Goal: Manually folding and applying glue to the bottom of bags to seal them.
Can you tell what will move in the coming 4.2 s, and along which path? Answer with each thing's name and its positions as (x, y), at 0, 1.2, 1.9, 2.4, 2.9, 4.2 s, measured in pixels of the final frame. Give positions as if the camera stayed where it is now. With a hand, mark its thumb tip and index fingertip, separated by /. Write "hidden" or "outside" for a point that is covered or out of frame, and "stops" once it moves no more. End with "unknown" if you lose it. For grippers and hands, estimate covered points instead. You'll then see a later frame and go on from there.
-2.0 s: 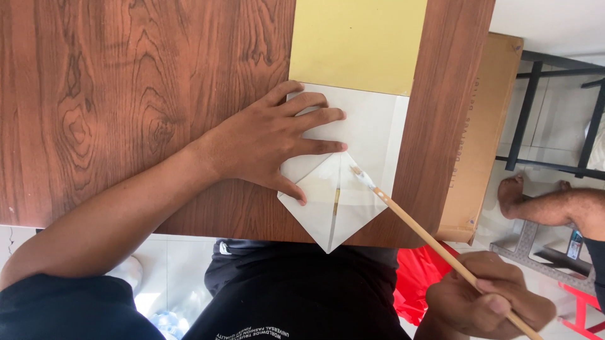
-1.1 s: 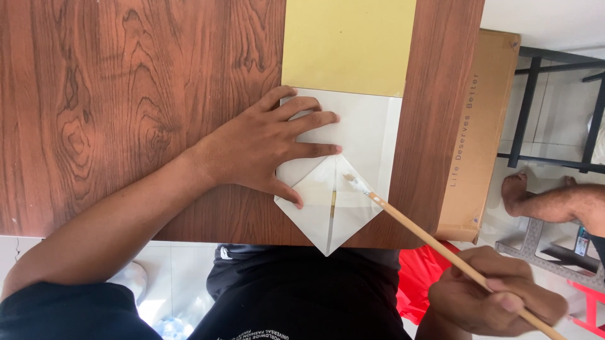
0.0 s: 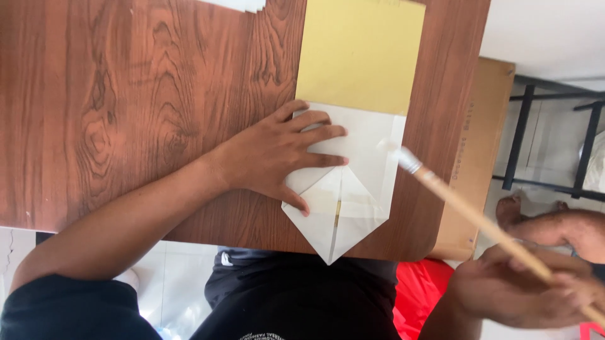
left hand: (308, 220)/(344, 163) (307, 215)/(324, 171) (322, 191)/(323, 181) (320, 192)/(315, 180) (331, 232)/(329, 226) (348, 250)/(340, 216)
right hand: (562, 268)/(565, 287) (471, 21)/(452, 37) (356, 203)/(354, 182) (359, 199)/(357, 184) (354, 190)/(351, 176) (343, 185)/(342, 182)

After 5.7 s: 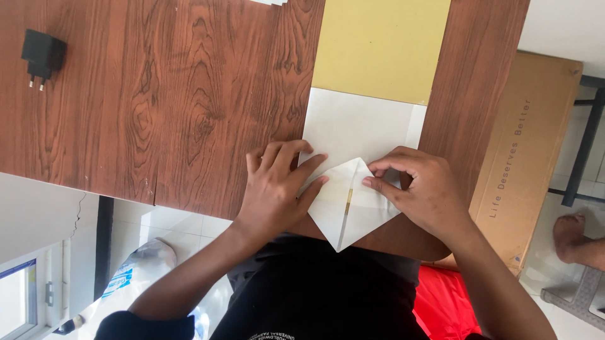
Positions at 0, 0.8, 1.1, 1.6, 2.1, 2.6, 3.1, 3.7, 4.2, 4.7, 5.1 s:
white paper bag: (357, 161) (358, 159) (358, 160) (355, 158) (356, 159) (355, 160) (357, 164) (357, 166) (353, 176) (353, 194) (355, 186)
left hand: (322, 175)/(322, 157) (328, 175)/(329, 177) (325, 174)/(321, 177) (318, 174)/(317, 183) (320, 179)/(326, 184) (321, 180)/(326, 189) (325, 185)/(331, 192) (316, 211)/(341, 204) (316, 217)/(351, 207) (326, 220)/(341, 210) (324, 222)/(341, 210)
right hand: (370, 179)/(366, 169) (377, 181)/(372, 186) (379, 177)/(375, 188) (375, 180)/(374, 192) (375, 186)/(371, 196) (378, 190)/(367, 193) (377, 214)/(369, 197) (358, 229)/(360, 202) (351, 244)/(355, 213) (357, 243)/(359, 214) (368, 219)/(371, 201)

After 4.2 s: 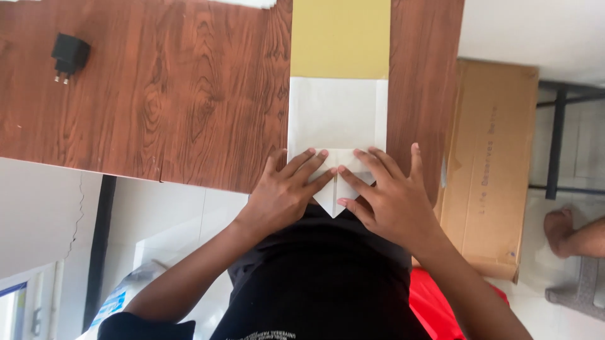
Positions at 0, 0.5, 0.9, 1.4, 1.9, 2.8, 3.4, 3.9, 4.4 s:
wooden glue brush: hidden outside outside hidden hidden outside outside (436, 161) (388, 222)
white paper bag: (337, 140) (337, 154) (339, 148) (337, 137) (333, 135) (333, 130) (339, 129) (332, 128) (332, 132)
left hand: (307, 183)/(337, 168) (317, 185)/(329, 174) (315, 188)/(329, 174) (307, 172)/(324, 166) (313, 171)/(322, 162) (320, 162)/(309, 160) (328, 175)/(325, 155) (319, 182)/(321, 155) (315, 185)/(323, 155)
right hand: (340, 200)/(341, 171) (345, 197)/(345, 175) (353, 176)/(354, 162) (356, 152)/(384, 107) (365, 140)/(388, 108) outside outside (543, 194)/(523, 196) (467, 275)/(442, 271)

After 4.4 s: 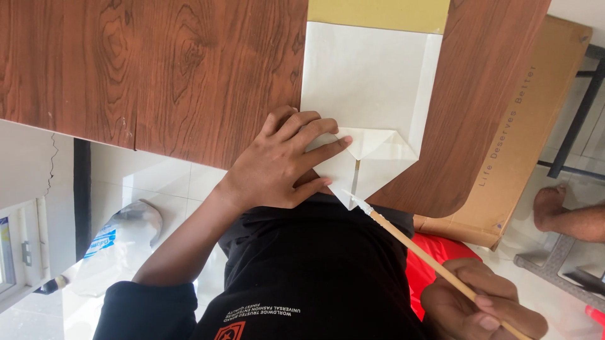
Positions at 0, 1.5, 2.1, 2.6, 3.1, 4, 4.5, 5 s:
wooden glue brush: (437, 267) (430, 280) (496, 282) (486, 258) (452, 256) (491, 230) (496, 214) (470, 222)
white paper bag: (365, 111) (365, 115) (369, 103) (371, 98) stops
left hand: (334, 177)/(348, 141) (334, 169)/(346, 140) (334, 152)/(349, 125) (340, 161)/(349, 120) (339, 161)/(348, 122) (341, 172)/(348, 122) (330, 150)/(350, 122) (327, 144)/(349, 120)
right hand: (507, 319)/(472, 300) (479, 296)/(475, 294) (548, 287)/(525, 270) (529, 290)/(514, 266) (495, 289)/(484, 284) (555, 252)/(525, 237) (550, 240)/(530, 233) (513, 253)/(500, 241)

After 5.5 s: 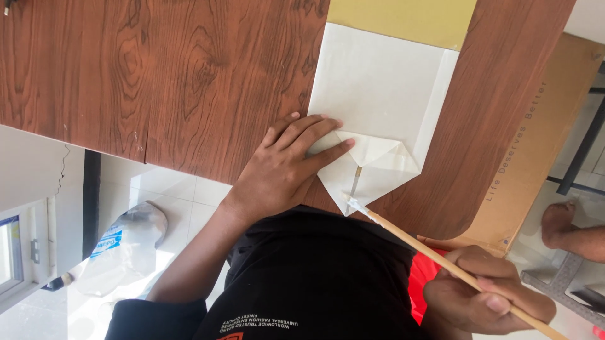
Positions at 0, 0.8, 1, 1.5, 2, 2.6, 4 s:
wooden glue brush: (454, 269) (454, 278) (455, 273) (492, 269) (536, 228) outside hidden
white paper bag: (375, 116) (374, 118) (373, 120) (372, 117) (368, 117) (368, 127) (375, 122)
left hand: (316, 162)/(351, 143) (323, 163)/(350, 143) (325, 165)/(350, 142) (322, 164)/(349, 141) (318, 163)/(345, 139) (319, 164)/(343, 145) (342, 180)/(365, 160)
right hand: (513, 301)/(502, 281) (526, 324)/(496, 302) (521, 314)/(510, 293) (566, 307)/(539, 292) outside outside (358, 216)/(359, 221)

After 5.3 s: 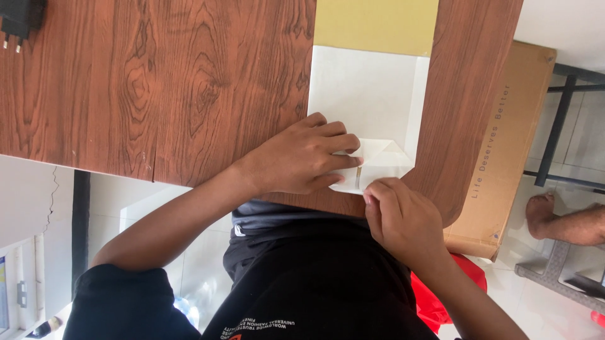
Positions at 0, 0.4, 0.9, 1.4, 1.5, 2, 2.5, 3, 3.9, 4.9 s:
left hand: (339, 176)/(353, 165) (340, 170)/(354, 164) (342, 171)/(352, 165) (346, 179)/(359, 155) (345, 178)/(359, 156) (342, 177)/(350, 171) (342, 180)/(350, 163) (344, 180)/(352, 163) (345, 168)/(362, 131) (347, 204)/(346, 181)
right hand: (370, 194)/(372, 196) (365, 218)/(365, 207) (368, 185)/(364, 187) (366, 159)/(363, 162) (365, 159)/(364, 161) (372, 152)/(381, 152) (379, 173)/(372, 173) (375, 181)/(376, 157) (373, 174)/(379, 143) (396, 182)/(396, 178)

